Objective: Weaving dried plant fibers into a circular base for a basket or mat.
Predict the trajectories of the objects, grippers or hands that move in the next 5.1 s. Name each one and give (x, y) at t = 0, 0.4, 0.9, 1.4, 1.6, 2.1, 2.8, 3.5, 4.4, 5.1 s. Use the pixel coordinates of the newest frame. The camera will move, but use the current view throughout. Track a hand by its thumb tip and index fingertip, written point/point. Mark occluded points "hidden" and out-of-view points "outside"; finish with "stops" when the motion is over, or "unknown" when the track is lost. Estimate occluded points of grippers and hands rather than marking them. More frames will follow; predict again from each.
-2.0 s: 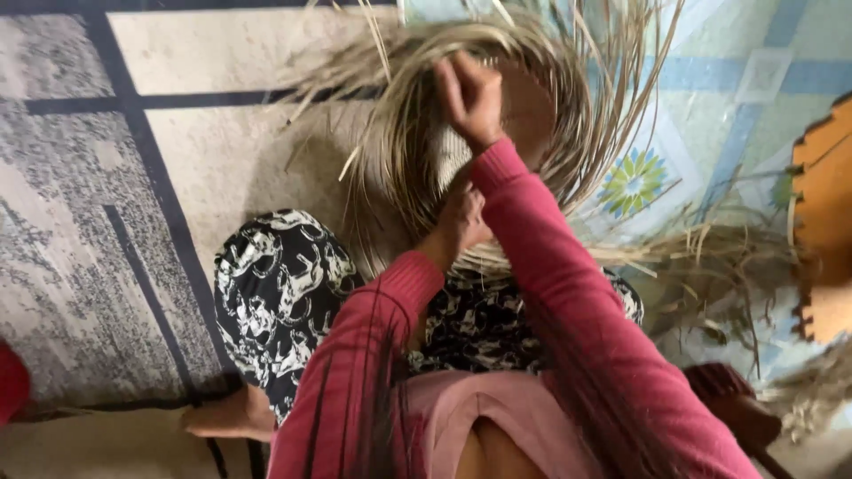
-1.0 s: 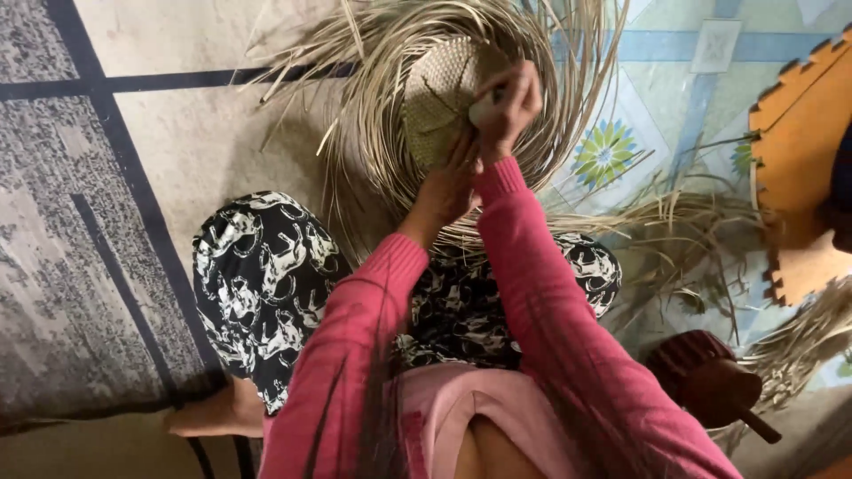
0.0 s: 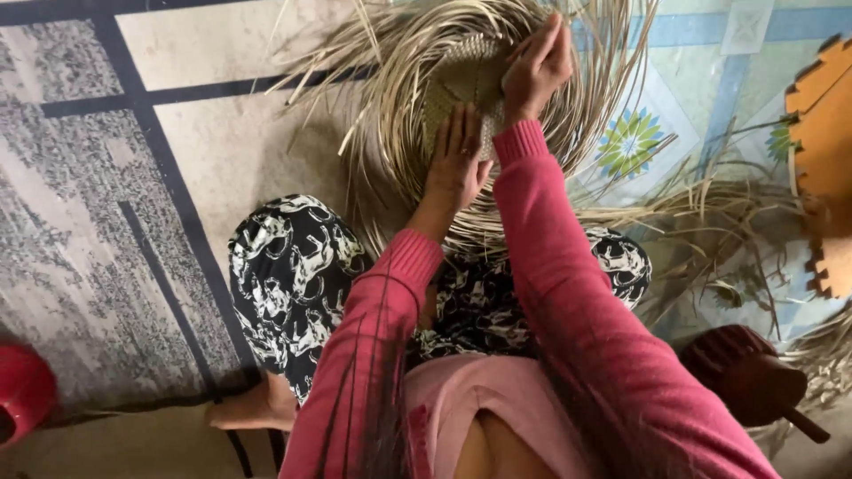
round woven fiber base with loose strands: (477, 100) (476, 104) (477, 109) (476, 101) (480, 97) (481, 104) (462, 109) (469, 103) (474, 137) (466, 137)
small dark bottle with white label: (511, 82) (499, 101) (555, 128) (538, 129) (527, 112) (517, 120) (501, 130) hidden hidden hidden
left hand: (490, 163)/(475, 116) (485, 167)/(476, 118) (487, 166)/(474, 116) (519, 142)/(490, 98) (513, 143)/(494, 100) (514, 150)/(497, 100) (492, 132)/(464, 87) (497, 142)/(474, 87) (480, 188)/(478, 149) (495, 166)/(475, 134)
right hand: (552, 34)/(523, 47) (537, 50)/(511, 66) (614, 88)/(575, 105) (583, 91)/(555, 106) (551, 80)/(531, 98) (534, 6)/(521, 34) (521, 95)/(503, 114) (521, 31)/(508, 57) outside (577, 333)/(574, 343)

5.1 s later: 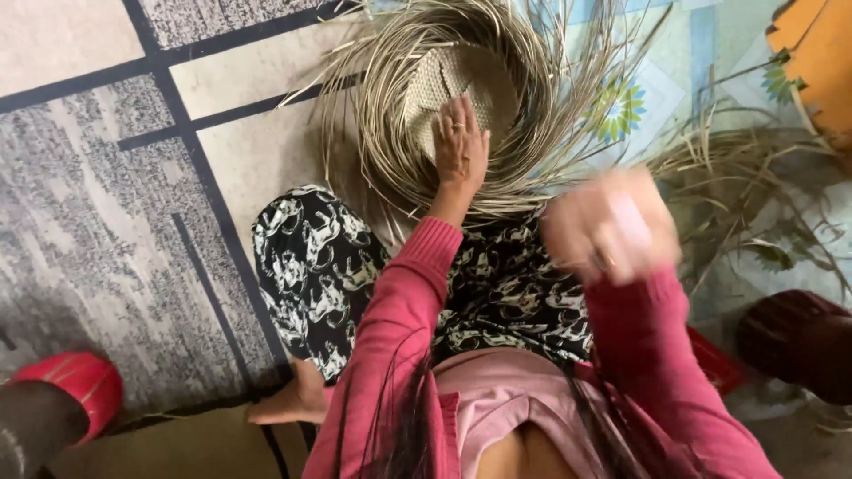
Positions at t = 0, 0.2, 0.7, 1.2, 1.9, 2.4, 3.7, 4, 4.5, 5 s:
round woven fiber base with loose strands: (458, 104) (446, 101) (455, 92) (449, 81) (451, 86) (447, 88) (451, 90) (448, 87) (455, 96) (455, 90)
small dark bottle with white label: hidden (513, 86) (496, 70) (505, 51) (521, 20) (473, 62) hidden (472, 75) hidden hidden
left hand: (489, 130)/(465, 99) (492, 122)/(466, 82) (495, 107)/(480, 68) (494, 102)/(483, 60) (484, 105)/(462, 59) (484, 113)/(456, 64) (484, 123)/(454, 65) (482, 113)/(447, 62) (483, 122)/(456, 74) (488, 127)/(456, 68)
right hand: (553, 213)/(550, 222) (545, 46)/(517, 61) (522, 25)/(495, 61) (505, 4)/(491, 36) outside (492, 11)/(477, 38) outside/(455, 16) (490, 28)/(475, 55) outside/(451, 10) outside/(472, 22)

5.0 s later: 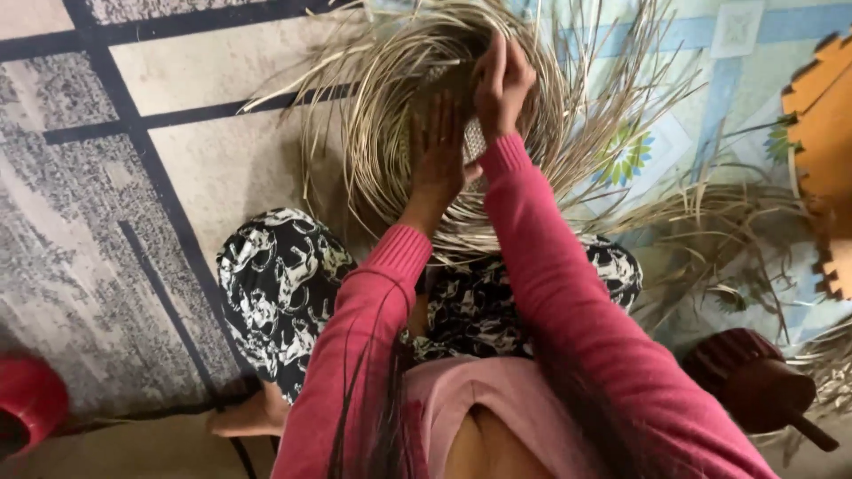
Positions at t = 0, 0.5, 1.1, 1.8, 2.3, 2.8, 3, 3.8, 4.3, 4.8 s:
small dark bottle with white label: hidden hidden hidden (547, 160) (451, 127) (452, 95) (448, 123) (476, 130) (492, 135) (489, 97)
left hand: (484, 167)/(455, 107) (487, 162)/(453, 106) (486, 165)/(454, 109) (457, 155)/(428, 117) (461, 162)/(434, 117) (471, 164)/(441, 119) (460, 161)/(442, 118) (472, 167)/(445, 124) (479, 139)/(464, 97) (487, 150)/(466, 108)
right hand: (495, 51)/(478, 73) (500, 75)/(487, 100) (497, 68)/(490, 95) (604, 140)/(578, 149) (472, 86)/(457, 120) (479, 46)/(466, 90) (468, 76)/(454, 117) (462, 38)/(452, 74) (526, 101)/(503, 130) (512, 51)/(494, 84)

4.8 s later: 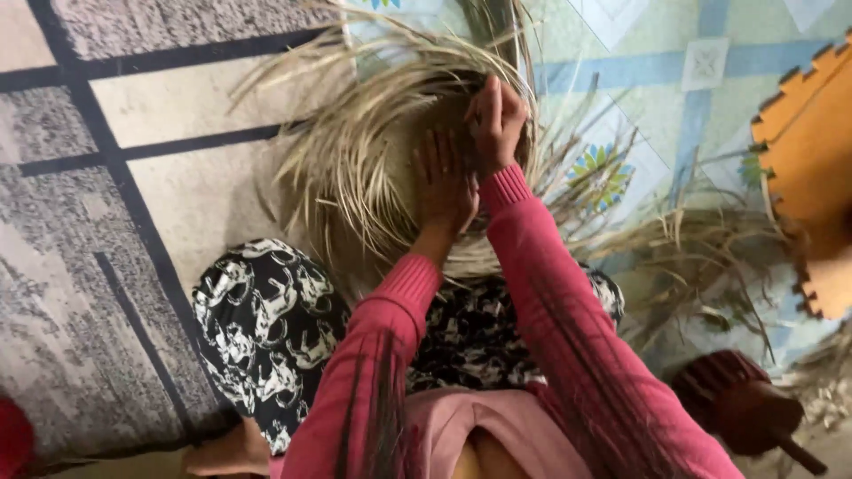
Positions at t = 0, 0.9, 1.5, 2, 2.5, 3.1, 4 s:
round woven fiber base with loose strands: (433, 157) (437, 137) (426, 139) (434, 154) (430, 153) (417, 128) (418, 137)
small dark bottle with white label: (474, 128) (530, 124) (483, 151) (476, 118) (476, 121) (461, 148) (454, 126)
left hand: (472, 174)/(451, 134) (453, 165)/(446, 119) (467, 163)/(454, 127) (482, 182)/(466, 138) (481, 180)/(463, 137) (450, 164)/(453, 135) (468, 173)/(452, 131)
right hand: (495, 84)/(478, 115) (583, 78)/(549, 99) (510, 119)/(486, 138) (503, 80)/(481, 103) (503, 75)/(476, 104) (491, 120)/(471, 141) (468, 79)/(455, 108)

